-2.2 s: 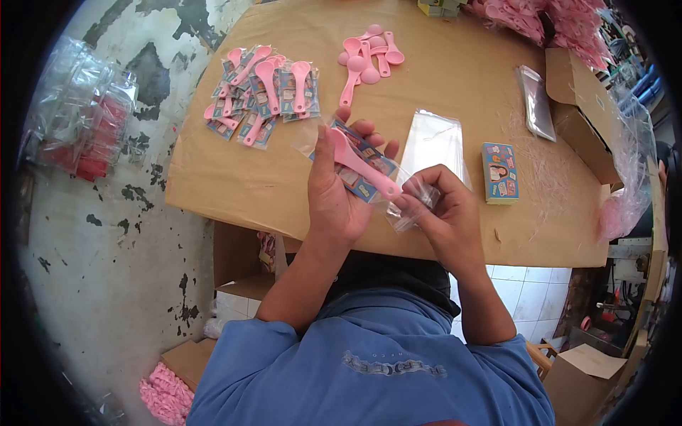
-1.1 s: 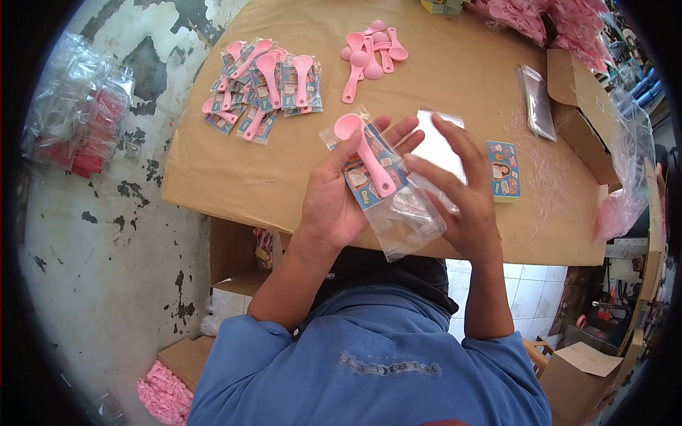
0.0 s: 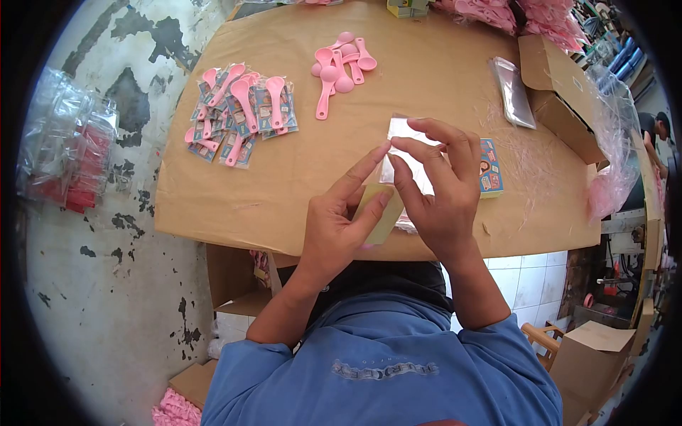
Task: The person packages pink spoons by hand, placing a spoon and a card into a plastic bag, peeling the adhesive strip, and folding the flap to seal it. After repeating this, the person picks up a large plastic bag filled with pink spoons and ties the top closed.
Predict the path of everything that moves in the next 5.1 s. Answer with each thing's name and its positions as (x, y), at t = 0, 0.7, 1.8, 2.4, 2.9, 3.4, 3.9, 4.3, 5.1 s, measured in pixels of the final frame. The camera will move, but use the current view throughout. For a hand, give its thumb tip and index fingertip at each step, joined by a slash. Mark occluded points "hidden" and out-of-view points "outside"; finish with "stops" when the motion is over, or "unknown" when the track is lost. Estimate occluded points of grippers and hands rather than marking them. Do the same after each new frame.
clear packet with pink spoon and card: (379, 208) (381, 213) (379, 213) (377, 208) (258, 128) stops
clear plastic bag: hidden hidden hidden hidden (411, 174) (406, 189) (359, 175) (357, 178) (374, 175)
blue illustrated card: hidden hidden hidden hidden hidden hidden (482, 165) (522, 150) (407, 199)
left hand: (386, 196)/(378, 144) (384, 197)/(381, 163) (349, 197)/(351, 189) (368, 212)/(365, 182) (237, 149)/(227, 123) (359, 174)/(381, 197) (367, 182)/(370, 172) (348, 169)/(355, 162) (373, 170)/(374, 154)
right hand: (402, 161)/(404, 143) (483, 126)/(490, 118) (408, 189)/(397, 191) (397, 191)/(398, 173) (415, 209)/(421, 190) (420, 201)/(422, 194) (486, 168)/(501, 168) (519, 153)/(522, 155) (425, 204)/(418, 194)

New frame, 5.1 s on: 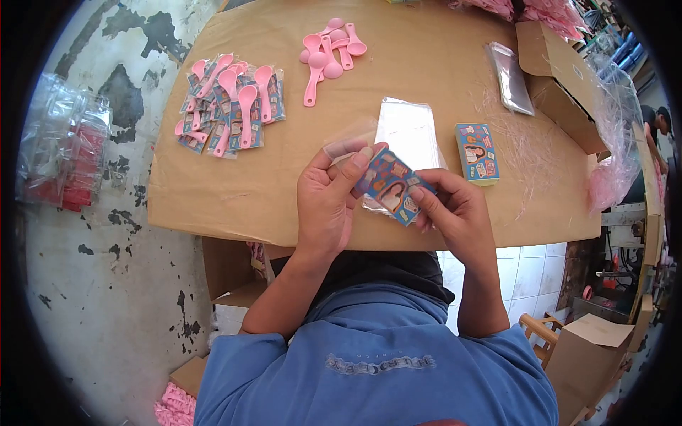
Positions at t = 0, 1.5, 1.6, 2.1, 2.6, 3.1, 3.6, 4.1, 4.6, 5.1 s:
clear plastic bag: (360, 162) (348, 181) (330, 177) (309, 186) (313, 198) (253, 160) (299, 166) (333, 169) (338, 181) (368, 172)
blue illustrated card: (396, 186) (335, 173) (320, 171) (296, 184) (302, 196) (231, 166) (277, 160) (321, 164) (323, 170) (365, 189)
pink plastic spoon: (355, 40) (355, 40) (355, 40) (355, 40) (357, 43) (408, 50) (334, 179) (316, 155) (319, 160) (369, 151)
left hand: (358, 156)/(361, 140) (329, 150)/(337, 117) (311, 145)/(320, 117) (269, 154)/(293, 139) (281, 165)/(304, 152) (190, 157)/(207, 129) (236, 143)/(265, 112) (290, 137)/(318, 112) (302, 129)/(338, 113) (340, 162)/(355, 131)
right hand: (415, 192)/(408, 181) (365, 193)/(386, 174) (367, 198)/(379, 175) (372, 55)/(363, 47) (379, 46)/(371, 38) (426, 65)/(431, 59) (376, 201)/(368, 181) (360, 188)/(374, 162) (385, 180)/(361, 153) (378, 180)/(387, 137)

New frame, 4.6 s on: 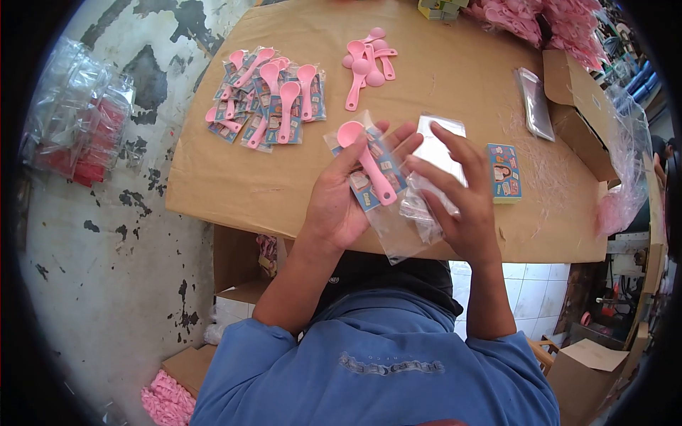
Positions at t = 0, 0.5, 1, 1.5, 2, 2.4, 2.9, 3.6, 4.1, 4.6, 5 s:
clear plastic bag: (378, 185) (407, 180) (399, 202) (413, 217) (393, 191) (396, 202) (402, 210) (405, 191) (289, 108) stops
blue illustrated card: (371, 173) (410, 195) (402, 214) (419, 225) (399, 205) (401, 208) (408, 211) (411, 192) hidden hidden hidden
pink plastic spoon: (367, 163) (413, 160) (407, 185) (425, 203) (401, 178) (401, 180) (405, 184) (407, 160) (288, 106) stops
left hand: (357, 131)/(389, 121) (394, 167)/(405, 140) (410, 194)/(403, 146) (425, 208)/(419, 156) (390, 181)/(399, 163) (388, 184)/(393, 165) (383, 193)/(385, 186) (400, 190)/(396, 151) (262, 113)/(253, 80) (313, 143)/(308, 122) (369, 163)/(395, 183)
right hand: (428, 189)/(413, 161) (423, 188)/(433, 149) (430, 165)/(435, 143) (463, 147)/(470, 139) (465, 178)/(458, 171) (428, 183)/(423, 174) (440, 197)/(434, 193) (439, 176)/(455, 151) (455, 198)/(465, 185) (436, 208)/(441, 190) (449, 200)/(446, 192)

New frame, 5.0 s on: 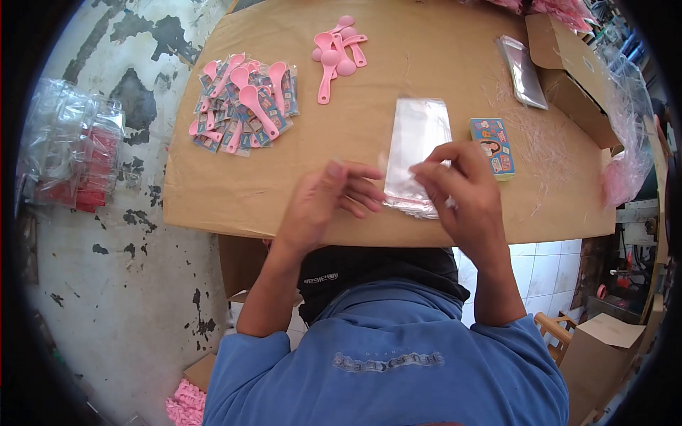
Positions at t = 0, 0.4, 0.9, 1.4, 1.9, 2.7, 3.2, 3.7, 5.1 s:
clear plastic bag: (410, 170) (375, 193) (372, 165) (379, 150) (378, 151) (380, 140) (375, 163) (366, 168) (309, 207)
blue illustrated card: (492, 147) (494, 146) (513, 137) (435, 168) (423, 168) (390, 143) (374, 158) (351, 159) (295, 198)
pink plastic spoon: (327, 76) (327, 76) (327, 76) (327, 76) (327, 76) (327, 76) (327, 76) (327, 76) (351, 116)
bunch of pink plastic spoons: (340, 46) (340, 46) (340, 46) (340, 46) (340, 46) (340, 46) (340, 46) (340, 46) (348, 72)
left hand: (332, 157)/(368, 173) (377, 182)/(389, 158) (364, 157)/(369, 138) (376, 142)/(377, 118) (377, 145)/(382, 122) (381, 144)/(386, 118) (367, 136)/(346, 86) (348, 135)/(351, 94) (283, 174)/(304, 159)
right hand: (427, 185)/(422, 177) (493, 151)/(514, 145) (519, 142)/(519, 144) (443, 176)/(435, 172) (437, 176)/(432, 165) (423, 158)/(432, 153) (399, 169)/(395, 167) (377, 174)/(399, 179) (325, 75)/(325, 56)

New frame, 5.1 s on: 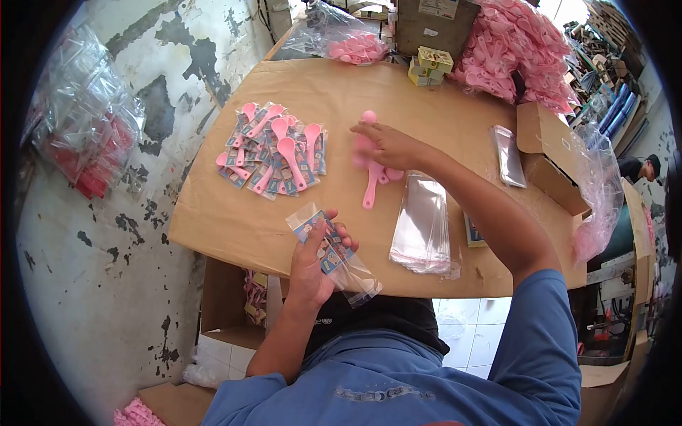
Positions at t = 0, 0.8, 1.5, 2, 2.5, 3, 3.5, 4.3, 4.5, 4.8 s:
clear plastic bag: (332, 251) (324, 253) (327, 252) (326, 251) (317, 251) (301, 225) (324, 214) (395, 237) (386, 239) (371, 232)
blue illustrated card: (325, 242) (317, 243) (320, 241) (318, 241) (309, 242) (291, 218) (308, 207) (385, 226) (376, 228) (363, 220)
pink plastic spoon: (372, 184) (382, 207) (382, 207) (382, 207) (379, 212) (377, 225) (410, 253) (389, 220) (377, 221) (362, 214)
left hand: (318, 220)/(333, 212) (309, 223)/(324, 214) (310, 220)/(328, 211) (308, 219)/(327, 210) (297, 218)/(313, 210) (269, 195)/(283, 183) (276, 191)/(293, 173) (368, 203)/(388, 191) (364, 206)/(383, 194) (354, 194)/(378, 183)
right hand: (357, 146)/(357, 129) (417, 96)/(418, 91) (415, 109)/(417, 101) (417, 116)/(426, 111) (367, 213)/(380, 201) (402, 234)/(395, 216) (438, 254)/(433, 245) (411, 253)/(421, 241) (403, 255)/(417, 232) (432, 259)/(434, 241)

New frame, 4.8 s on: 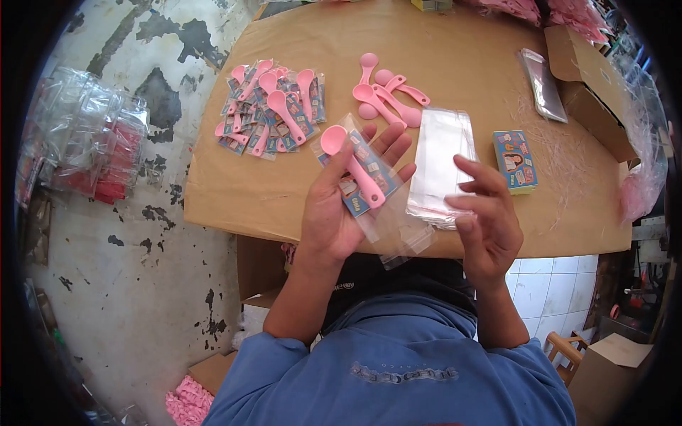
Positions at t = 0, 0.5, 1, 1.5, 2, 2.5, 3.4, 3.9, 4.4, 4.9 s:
clear plastic bag: (371, 186) (443, 198) (395, 200) (408, 209) (401, 207) (409, 210) (404, 203) (301, 129) (302, 151) (302, 151)
blue illustrated card: (359, 173) (413, 188) (394, 211) (406, 222) (401, 217) (409, 214) (406, 207) (300, 132) (301, 153) (301, 153)
pink plastic spoon: (353, 166) (414, 186) (399, 180) (416, 195) (406, 187) (411, 186) (400, 187) (299, 126) (302, 148) (302, 148)
clear plastic bag: hidden hidden hidden hidden hidden hidden hidden (441, 167) (442, 177) (400, 175)
left hand: (342, 141)/(375, 123) (359, 145)/(390, 129) (395, 183)/(394, 152) (416, 202)/(405, 152) (404, 191)/(407, 165) (399, 186)/(405, 171) (390, 195)/(382, 173) (281, 154)/(274, 122) (318, 177)/(331, 168) (387, 179)/(401, 177)
right hand: (450, 219)/(449, 196) (430, 203)/(429, 169) (437, 177)/(460, 142) (432, 162)/(435, 143) (542, 127)/(545, 120) (431, 188)/(427, 174) (424, 190)/(435, 172) (446, 193)/(452, 174) (458, 181)/(459, 173) (521, 161)/(535, 156)

